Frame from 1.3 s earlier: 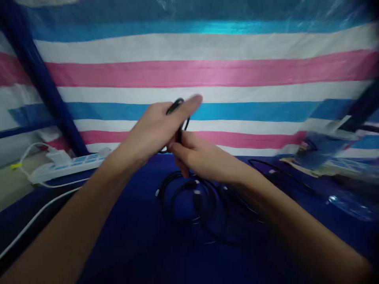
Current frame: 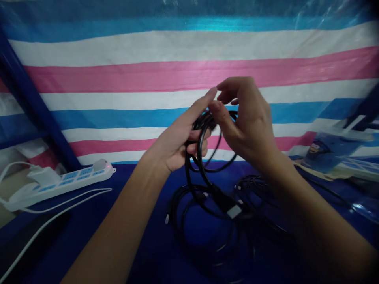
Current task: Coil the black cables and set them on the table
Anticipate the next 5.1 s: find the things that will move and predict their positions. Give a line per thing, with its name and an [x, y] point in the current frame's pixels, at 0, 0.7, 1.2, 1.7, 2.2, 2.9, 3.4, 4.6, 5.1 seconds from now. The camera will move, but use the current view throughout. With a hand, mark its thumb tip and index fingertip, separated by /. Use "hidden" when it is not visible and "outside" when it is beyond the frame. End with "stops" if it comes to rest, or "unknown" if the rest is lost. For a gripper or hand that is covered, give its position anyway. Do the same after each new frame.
black HDMI cable: [210, 154] [200, 95] [204, 100] [220, 111] [202, 148] [197, 160] [195, 164] [203, 163] [204, 165]
left hand: [225, 94]/[206, 127] [181, 89]/[190, 123] [158, 96]/[187, 114] [180, 96]/[183, 113] [186, 134]/[183, 147] [187, 140]/[183, 152] [187, 144]/[179, 156] [201, 156]/[189, 166] [201, 158]/[185, 168]
right hand: [213, 107]/[210, 95] [217, 106]/[200, 120] [229, 98]/[224, 101] [242, 98]/[239, 91] [212, 146]/[210, 151] [207, 156]/[198, 141] [204, 157]/[206, 162] [207, 152]/[211, 163] [208, 156]/[212, 167]

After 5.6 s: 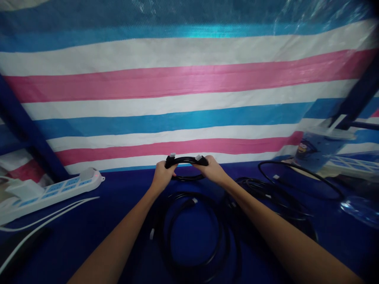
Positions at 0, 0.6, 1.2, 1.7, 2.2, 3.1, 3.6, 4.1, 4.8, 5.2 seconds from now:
black HDMI cable: [187, 167] [189, 165] [190, 167] [185, 166] [173, 164] [105, 243] [100, 246] [107, 236] [90, 279] [85, 283]
black HDMI cable: [195, 234] [195, 234] [195, 234] [195, 234] [195, 234] [195, 234] [195, 234] [195, 234] [198, 243] [207, 279]
left hand: [181, 162]/[173, 173] [182, 160]/[176, 170] [175, 149]/[171, 169] [182, 164]/[171, 168] [173, 148]/[163, 154] [100, 209]/[107, 187] [88, 219]/[102, 203] [98, 213]/[104, 195] [130, 214]/[140, 206] [175, 217]/[172, 220]
right hand: [190, 163]/[202, 169] [193, 157]/[202, 168] [195, 157]/[204, 167] [191, 158]/[197, 167] [184, 148]/[197, 158] [143, 200]/[146, 198] [134, 239]/[140, 224] [133, 232]/[137, 214] [193, 202]/[191, 197] [198, 232]/[190, 222]

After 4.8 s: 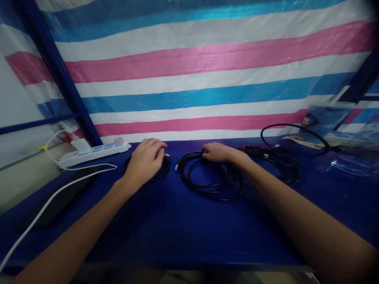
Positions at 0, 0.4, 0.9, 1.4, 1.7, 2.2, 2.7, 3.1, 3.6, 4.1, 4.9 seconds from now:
black HDMI cable: [208, 175] [215, 184] [203, 171] [208, 159] [209, 157] [205, 155] [209, 159] [212, 161] [207, 158] [202, 156] [197, 148]
left hand: [163, 147]/[168, 147] [191, 162]/[189, 164] [199, 146]/[196, 139] [192, 153]/[192, 155] [188, 148]/[189, 148] [186, 148]/[186, 143] [192, 134]/[198, 130] [191, 155]/[203, 134] [196, 161]/[209, 147] [192, 145]/[196, 139] [187, 135]/[187, 136]
right hand: [204, 155]/[202, 155] [208, 169]/[203, 165] [198, 144]/[198, 132] [213, 132]/[213, 134] [226, 121]/[225, 131] [238, 108]/[236, 120] [199, 139]/[201, 120] [208, 147]/[196, 121] [211, 134]/[204, 129] [206, 148]/[206, 148] [215, 133]/[216, 131]

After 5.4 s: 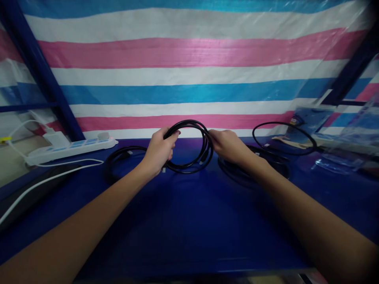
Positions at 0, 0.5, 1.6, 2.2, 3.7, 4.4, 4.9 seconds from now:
black HDMI cable: [127, 163] [127, 163] [127, 163] [127, 163] hidden [160, 140] [165, 140]
black HDMI cable: [188, 147] [188, 146] [191, 148] [195, 151] [163, 173] [163, 145] [166, 144]
left hand: [179, 132]/[178, 135] [176, 136]/[173, 123] [187, 140]/[188, 125] [191, 138]/[181, 144] unknown
right hand: [206, 137]/[209, 143] [199, 143]/[201, 138] [198, 141]/[195, 137] [199, 141]/[196, 138] [168, 151]/[176, 154] [168, 132]/[168, 127] [178, 135]/[179, 136]

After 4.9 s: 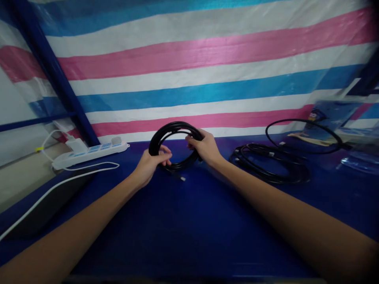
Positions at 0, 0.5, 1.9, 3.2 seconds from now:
black HDMI cable: [176, 145] [174, 149] [172, 147] [155, 150]
black HDMI cable: [176, 148] [175, 152] [173, 155] [154, 155]
left hand: [172, 153]/[169, 151] [175, 143]/[172, 141] [163, 135]/[171, 143] [152, 152]/[146, 153]
right hand: [188, 139]/[189, 140] [188, 139]/[188, 128] [191, 137]/[184, 127] [151, 165]/[154, 158]

